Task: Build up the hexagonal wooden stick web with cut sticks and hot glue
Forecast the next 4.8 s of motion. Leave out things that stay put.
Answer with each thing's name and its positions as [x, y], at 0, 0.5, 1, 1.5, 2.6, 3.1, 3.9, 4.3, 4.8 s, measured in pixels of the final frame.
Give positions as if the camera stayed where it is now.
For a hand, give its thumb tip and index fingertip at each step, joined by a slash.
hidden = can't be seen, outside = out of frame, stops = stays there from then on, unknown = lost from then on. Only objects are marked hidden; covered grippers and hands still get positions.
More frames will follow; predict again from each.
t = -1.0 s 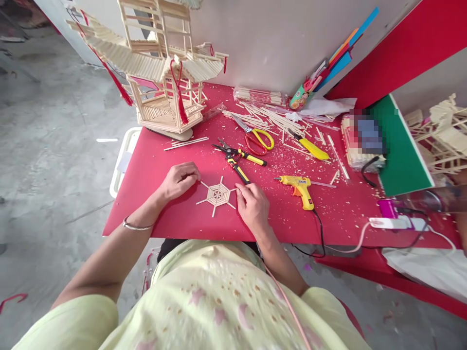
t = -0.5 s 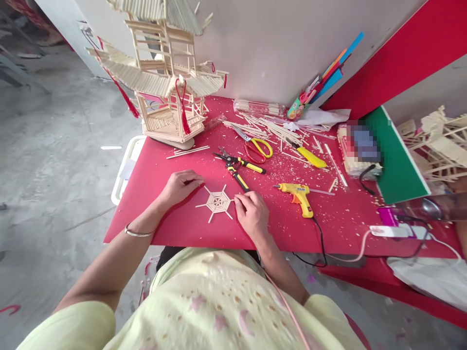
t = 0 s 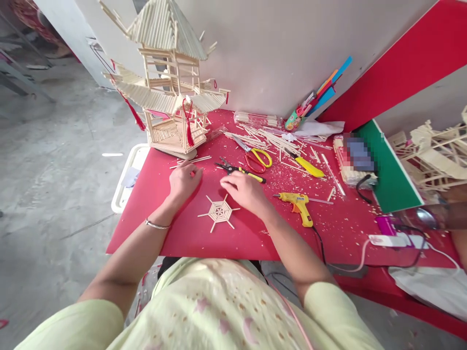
long thin wooden stick: [191, 161] [185, 160] [196, 173] [206, 189] [206, 198] stops
left hand: [199, 170]/[195, 177] [196, 168]/[198, 169] [199, 172]/[203, 172] [207, 187]/[210, 188] [208, 197]/[210, 199] [207, 199]/[210, 201] stops
right hand: [224, 181]/[221, 182] [208, 159]/[210, 158] [232, 171]/[230, 167] [250, 199]/[246, 197] [234, 196]/[228, 191] [231, 202]/[226, 195] stops

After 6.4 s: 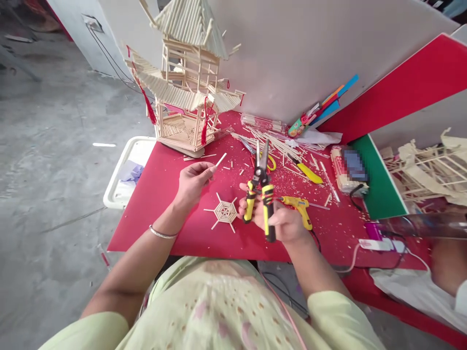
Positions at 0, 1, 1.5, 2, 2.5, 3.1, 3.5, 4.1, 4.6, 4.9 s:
black and yellow snips: [260, 187] [243, 189] [237, 190] [240, 189] [245, 193] [247, 195] [244, 200] [248, 195] [249, 186] [238, 169]
long thin wooden stick: [215, 168] [216, 171] [220, 174] [224, 175] [225, 179] [226, 180] [216, 178] hidden hidden hidden
left hand: [217, 168]/[214, 170] [221, 173]/[217, 174] [223, 176]/[219, 176] [227, 179]/[223, 186] [228, 184]/[223, 190] [229, 182]/[228, 187] [227, 179]/[226, 180] [224, 175]/[218, 151] [218, 167]/[213, 161] [221, 171]/[217, 166]

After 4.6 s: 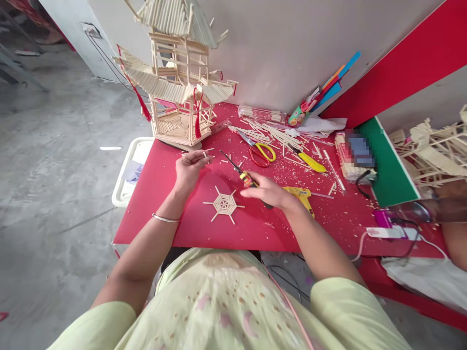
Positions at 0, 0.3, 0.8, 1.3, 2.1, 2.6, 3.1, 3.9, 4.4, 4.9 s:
black and yellow snips: [245, 177] [235, 161] [238, 159] stops
scissors with red and yellow handles: [257, 149] [257, 149] [261, 145] [231, 174] [252, 156] [227, 175] [230, 171] [244, 165] stops
short wooden stick piece: [205, 155] [210, 160] [210, 159] [212, 158] [215, 160] [216, 165] [219, 160] [235, 155] stops
left hand: [213, 160]/[208, 154] [216, 163]/[212, 159] [216, 162]/[213, 161] [216, 163]/[213, 163] [218, 166]/[215, 165] [220, 164]/[217, 162] [225, 160]/[222, 160] [240, 155]/[238, 154] [237, 155]/[237, 155] [243, 155]/[241, 155]
right hand: [242, 192]/[239, 180] [240, 157]/[249, 150] [256, 151]/[265, 139] [225, 184]/[231, 166] [240, 160]/[249, 153] [218, 183]/[229, 167] [223, 177]/[231, 167] [244, 173]/[244, 161] [243, 172]/[242, 165] [244, 173]/[242, 165]

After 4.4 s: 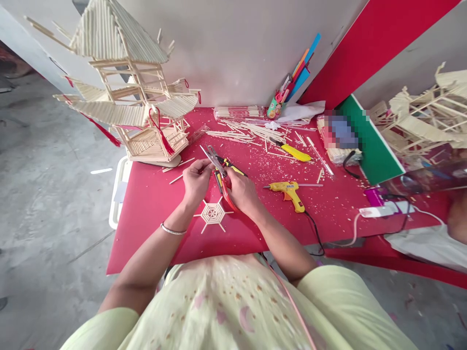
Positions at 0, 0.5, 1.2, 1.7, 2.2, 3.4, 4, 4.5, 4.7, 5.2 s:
scissors with red and yellow handles: [223, 175] [224, 176] [237, 165] [235, 163] [230, 162] [220, 183] [220, 180] [238, 165] [242, 159] [242, 159]
short wooden stick piece: [212, 164] [214, 165] [214, 164] [213, 167] [215, 178] [209, 171] [209, 168] [208, 167] [207, 171] [210, 197]
left hand: [213, 165]/[214, 163] [218, 164]/[217, 165] [216, 164]/[213, 164] [214, 169]/[215, 168] [217, 175]/[216, 177] [213, 172]/[209, 174] [213, 167]/[210, 171] [210, 167]/[208, 171] [211, 174]/[208, 176] [212, 197]/[210, 199]
right hand: [223, 180]/[222, 173] [225, 181]/[223, 172] [221, 167]/[225, 160] [218, 165]/[225, 157] [218, 168]/[221, 158] [220, 191]/[219, 178] [221, 186]/[219, 178] [235, 169]/[242, 162] [241, 164]/[247, 155] [231, 203]/[227, 199]

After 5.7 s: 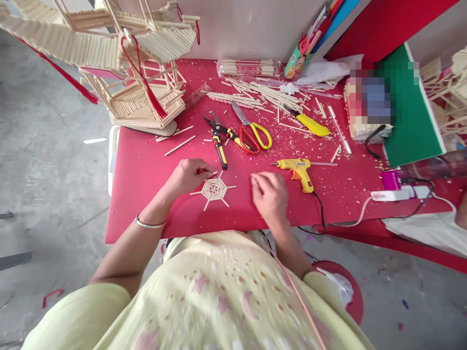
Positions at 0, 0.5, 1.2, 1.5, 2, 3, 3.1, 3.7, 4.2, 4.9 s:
right hand: [258, 182]/[252, 175] [239, 189]/[233, 183] [294, 177]/[305, 165] [293, 173]/[306, 164] [238, 191]/[229, 184] stops

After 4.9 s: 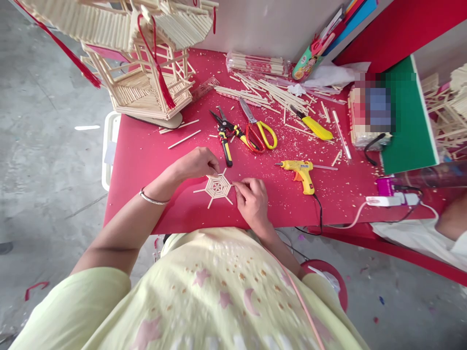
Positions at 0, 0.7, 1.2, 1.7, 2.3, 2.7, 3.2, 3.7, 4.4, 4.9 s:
scissors with red and yellow handles: [256, 127] [256, 127] [255, 125] [264, 121] [226, 151] [229, 153] [231, 153] [240, 150] [256, 131] [264, 126]
short wooden stick piece: [217, 174] [217, 175] [221, 149] [208, 126] [210, 136] [215, 140] [222, 135] [229, 129] [224, 152] [218, 139]
left hand: [215, 174]/[217, 176] [214, 174]/[217, 175] [222, 154]/[222, 152] [211, 131]/[210, 131] [217, 136]/[212, 130] [219, 138]/[216, 137] [224, 136]/[223, 131] [231, 133]/[227, 127] [225, 156]/[223, 153] [221, 142]/[219, 140]
right hand: [241, 190]/[232, 183] [241, 190]/[232, 182] [262, 140]/[264, 123] [254, 125]/[267, 111] [218, 162]/[231, 136] [217, 164]/[233, 139] [220, 158]/[231, 142] [236, 145]/[238, 142] [258, 148]/[252, 143] [249, 140]/[265, 118]

